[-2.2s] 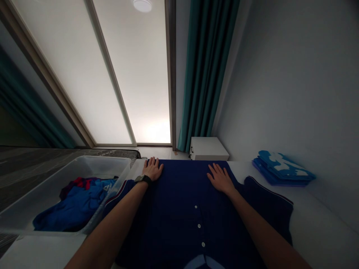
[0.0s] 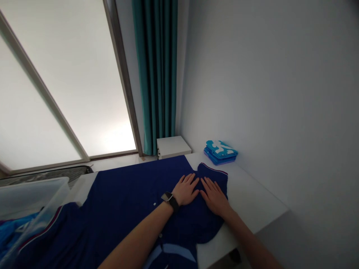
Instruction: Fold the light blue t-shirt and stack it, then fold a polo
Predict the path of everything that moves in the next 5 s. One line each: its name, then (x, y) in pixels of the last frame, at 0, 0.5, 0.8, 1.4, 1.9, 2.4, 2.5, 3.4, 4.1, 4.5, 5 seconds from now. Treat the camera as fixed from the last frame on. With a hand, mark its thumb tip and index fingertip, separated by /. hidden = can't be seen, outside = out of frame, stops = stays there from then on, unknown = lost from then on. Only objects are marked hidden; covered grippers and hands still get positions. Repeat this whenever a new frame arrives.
navy blue polo shirt: (147, 208) (147, 208) (151, 204) (153, 204) (153, 203) (154, 203) (153, 204) (156, 193) stops
left hand: (199, 190)/(200, 179) (198, 191)/(199, 180) (197, 191)/(199, 180) (197, 191)/(199, 180) (198, 191)/(200, 181) (198, 191)/(200, 181) (198, 191)/(200, 181) (193, 175)/(195, 174) (193, 175)/(195, 175) (192, 176)/(195, 172) (189, 167)/(193, 163)
right hand: (201, 190)/(201, 179) (213, 183)/(210, 176) (226, 175)/(228, 173) (236, 178)/(235, 172) (235, 180)/(234, 176) (233, 180)/(232, 177) (233, 180)/(232, 177) (232, 180)/(231, 175) (198, 169)/(197, 169) (204, 167)/(202, 167) (199, 165)/(198, 168)

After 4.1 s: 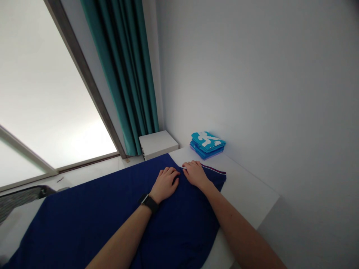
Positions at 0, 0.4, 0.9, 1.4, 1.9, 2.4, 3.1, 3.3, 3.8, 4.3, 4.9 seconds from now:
navy blue polo shirt: (128, 213) (126, 215) (125, 217) (137, 216) (139, 215) (137, 218) (140, 217) stops
left hand: (178, 179)/(181, 177) (177, 180)/(180, 173) (173, 170)/(177, 164) (174, 161)/(177, 163) (172, 157)/(174, 159) (164, 162)/(166, 160) (160, 162)/(165, 162) (159, 161)/(163, 160) (157, 160)/(161, 159) (163, 164)/(165, 160) (164, 165)/(164, 158)
right hand: (184, 170)/(183, 169) (191, 166)/(189, 165) (184, 165)/(184, 168) (184, 166)/(179, 166) (182, 168)/(177, 168) (189, 167)/(187, 167) (177, 164)/(176, 160) (164, 158)/(168, 160) (160, 153)/(160, 150) unknown

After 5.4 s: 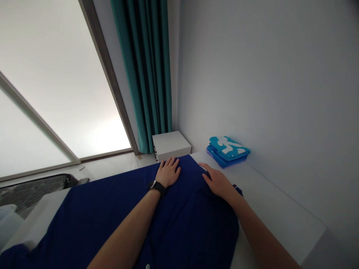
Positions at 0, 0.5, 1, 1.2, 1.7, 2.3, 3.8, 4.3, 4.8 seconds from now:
navy blue polo shirt: (156, 220) (153, 222) (157, 217) (159, 217) (161, 216) (162, 221) (141, 217) stops
left hand: (180, 168)/(180, 160) (180, 166)/(188, 160) (193, 163)/(196, 167) (187, 156)/(189, 160) (187, 152)/(187, 152) (192, 154)/(189, 154) (204, 184)/(204, 175) (204, 185)/(206, 176) (202, 184)/(205, 180)
right hand: (203, 175)/(197, 165) (206, 175)/(207, 176) (205, 174)/(205, 174) (203, 174)/(204, 174) (208, 175)/(207, 169) (208, 176)/(207, 173) (219, 174)/(216, 165) (221, 174)/(219, 166) (210, 171)/(204, 169)

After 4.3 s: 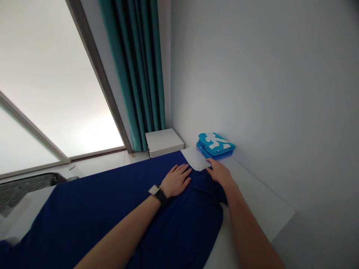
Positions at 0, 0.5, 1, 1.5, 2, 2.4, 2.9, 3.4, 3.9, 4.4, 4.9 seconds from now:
left hand: (190, 178)/(193, 170) (189, 178)/(192, 174) (188, 178)/(192, 174) (189, 177)/(192, 175) (227, 226)/(225, 214) (226, 224)/(229, 224) (227, 227)/(231, 222) (191, 183)/(193, 173) stops
right hand: (208, 168)/(206, 160) (196, 165)/(192, 164) (196, 168)/(192, 166) (231, 180)/(231, 183) (228, 188)/(228, 190) (233, 175)/(232, 170) (228, 176)/(221, 170) (231, 179)/(227, 176) (235, 190)/(231, 191) (237, 193)/(234, 194) (236, 196)/(233, 197)

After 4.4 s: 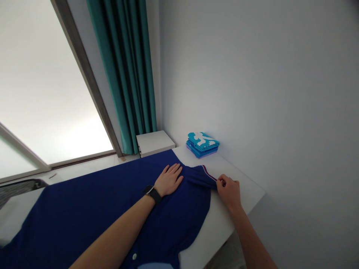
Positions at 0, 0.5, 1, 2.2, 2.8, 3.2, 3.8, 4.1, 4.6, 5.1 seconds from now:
navy blue polo shirt: (125, 209) (124, 209) (125, 208) (126, 206) (116, 207) (113, 208) (109, 209) (111, 208) (113, 207) (114, 208)
right hand: (220, 181)/(218, 183) (220, 184)/(217, 186) (220, 181)/(218, 184) (201, 165)/(200, 164) (202, 165)/(200, 161) (201, 168)/(201, 167) (170, 173)/(170, 172) (184, 160)/(177, 161) (178, 168)/(177, 167) (177, 172)/(173, 164)

